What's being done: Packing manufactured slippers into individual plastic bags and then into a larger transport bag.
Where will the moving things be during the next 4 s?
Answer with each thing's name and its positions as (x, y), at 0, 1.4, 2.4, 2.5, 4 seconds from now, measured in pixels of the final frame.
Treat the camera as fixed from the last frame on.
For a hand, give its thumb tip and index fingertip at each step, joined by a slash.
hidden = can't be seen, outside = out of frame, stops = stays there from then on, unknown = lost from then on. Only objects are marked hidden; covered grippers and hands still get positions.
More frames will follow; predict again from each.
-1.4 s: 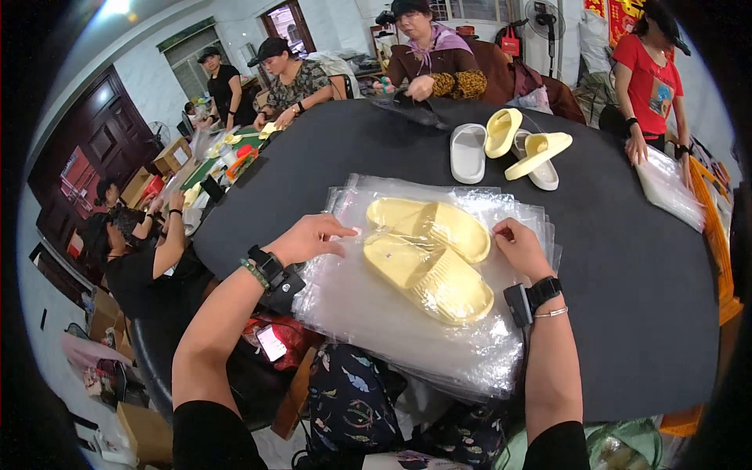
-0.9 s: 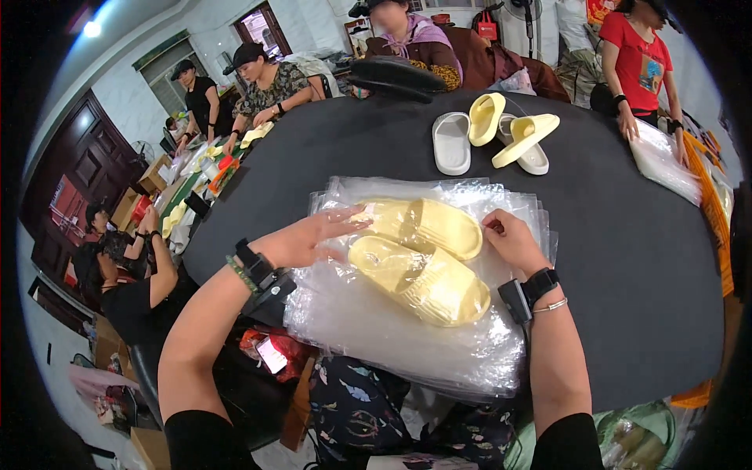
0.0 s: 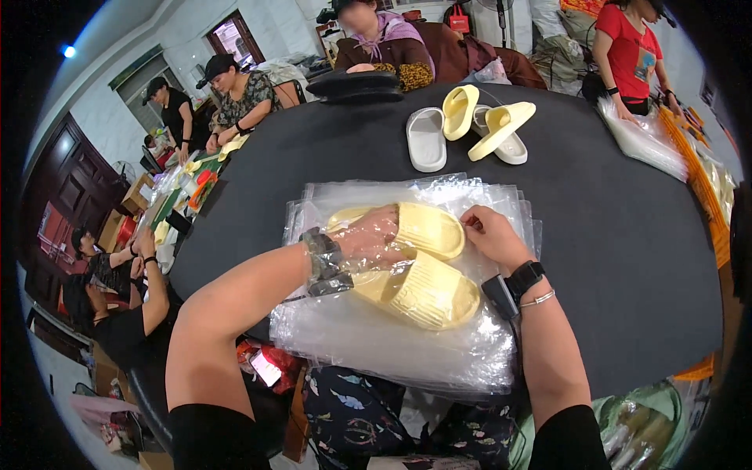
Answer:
pair of yellow slippers: (409, 261) (304, 224) (348, 271) (347, 271) (243, 219)
left hand: (410, 263)/(429, 233) (302, 220)/(290, 203) (352, 270)/(336, 270) (351, 270)/(336, 270) (449, 307)/(436, 266)
right hand: (466, 229)/(465, 225) (460, 294)/(454, 224) (452, 339)/(418, 255) (451, 338)/(418, 255) (461, 320)/(440, 245)

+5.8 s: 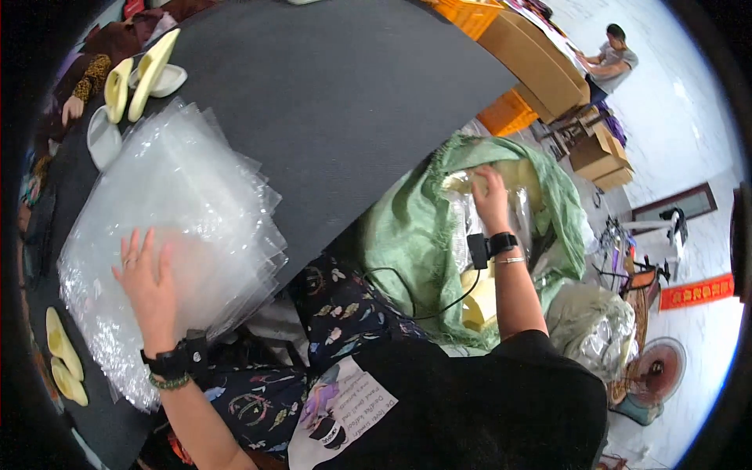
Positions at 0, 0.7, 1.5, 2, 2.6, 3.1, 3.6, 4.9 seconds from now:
pair of yellow slippers: (478, 300) (480, 291) (499, 289) (551, 180) (76, 111) (86, 315) stops
clear plastic bag: (478, 297) (481, 289) (500, 287) (551, 179) (160, 84) (103, 296) (109, 289) (120, 279)
right hand: (472, 184)/(476, 174) (477, 298)/(490, 278) (519, 277)/(521, 266) (600, 191)/(594, 186) outside (131, 157)/(144, 166) (137, 195)/(142, 194) (142, 161)/(147, 161)

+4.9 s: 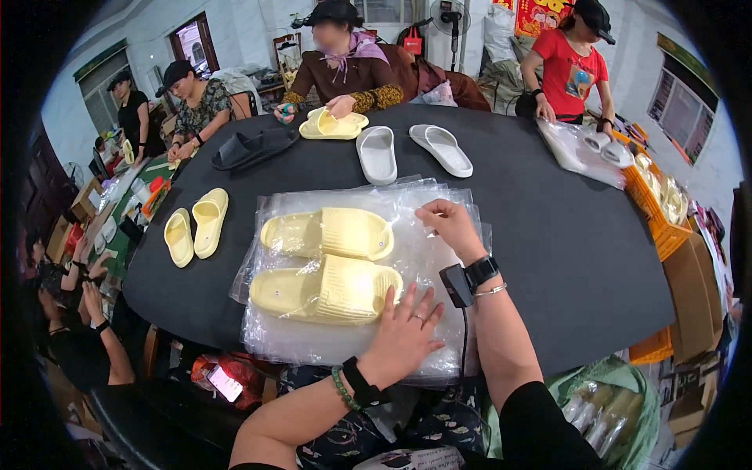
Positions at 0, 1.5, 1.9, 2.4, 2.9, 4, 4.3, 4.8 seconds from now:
left hand: (441, 344)/(441, 306) (442, 336)/(450, 309) (444, 337)/(452, 310) (447, 339)/(454, 310) (448, 341)/(454, 313) (447, 342)/(457, 316) (438, 339)/(450, 312) (440, 345)/(454, 318)
right hand: (420, 211)/(420, 214) (431, 256)/(432, 219) (429, 288)/(425, 244) (429, 291)/(426, 245) (428, 293)/(426, 246) (432, 300)/(427, 252) (425, 296)/(421, 246) (427, 302)/(420, 256)

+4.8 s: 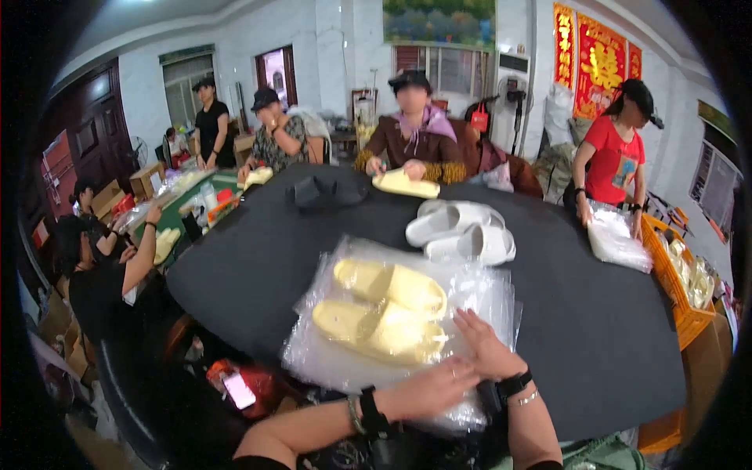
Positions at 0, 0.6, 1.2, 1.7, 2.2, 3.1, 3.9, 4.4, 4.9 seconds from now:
pair of yellow slippers: (383, 309) (383, 309) (383, 309) (383, 309) (383, 309) (383, 309) (383, 309) (383, 309) (397, 316)
clear plastic bag: (383, 307) (383, 307) (391, 308) (390, 309) (389, 309) (392, 310) (395, 315) stops
left hand: (460, 397)/(478, 376) (325, 277)/(326, 274) (342, 292)/(340, 288) (328, 292)/(321, 288) (312, 281)/(315, 288) (332, 254)/(344, 261) (370, 317)/(391, 298) (374, 314)/(393, 297) (392, 318)/(411, 302)

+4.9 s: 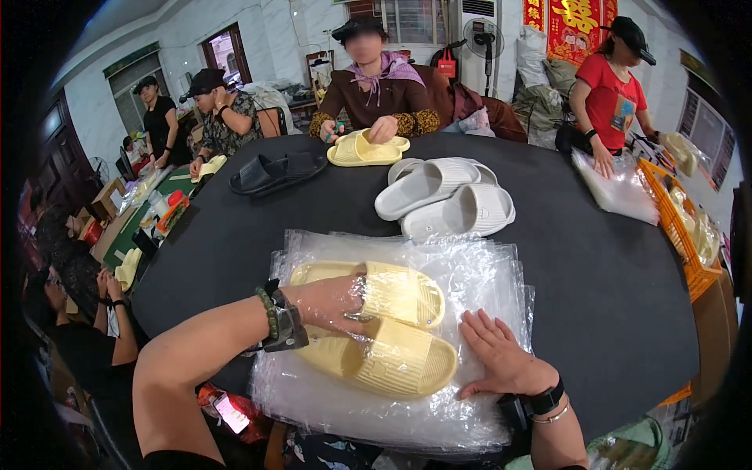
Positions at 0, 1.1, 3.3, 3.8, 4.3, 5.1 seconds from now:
pair of yellow slippers: (376, 327) (377, 328) (374, 327) (373, 328) (360, 327) (174, 300)
clear plastic bag: (376, 327) (393, 337) stops
left hand: (370, 332)/(391, 305) (377, 327)/(397, 302) (379, 330)/(397, 302) (380, 328)/(396, 304) (362, 325)/(375, 305) (188, 289)/(182, 267)

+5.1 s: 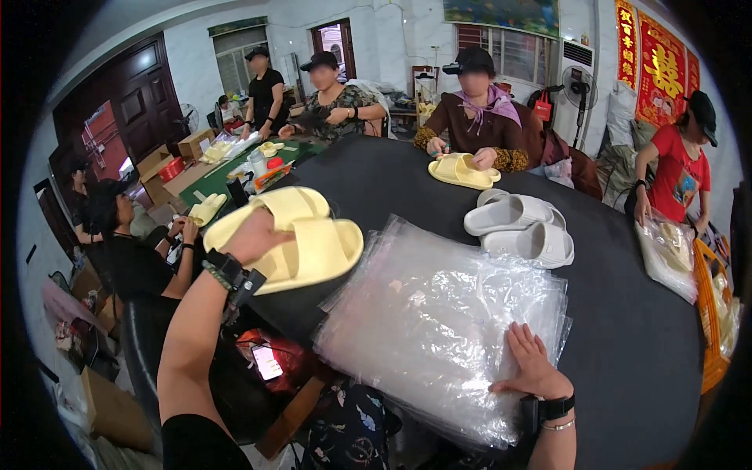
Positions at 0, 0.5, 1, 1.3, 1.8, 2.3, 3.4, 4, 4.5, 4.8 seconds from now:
pair of yellow slippers: (284, 240) (419, 250) (447, 317) (439, 315) (390, 291) (386, 292) (360, 289) (316, 200) stops
left hand: (294, 237)/(293, 218) (442, 256)/(441, 223) (465, 322)/(444, 304) (456, 318)/(437, 300) (406, 288)/(387, 281) (398, 289)/(376, 285) (361, 282)/(340, 279) (342, 213)/(335, 197) (426, 352)/(430, 308) unknown

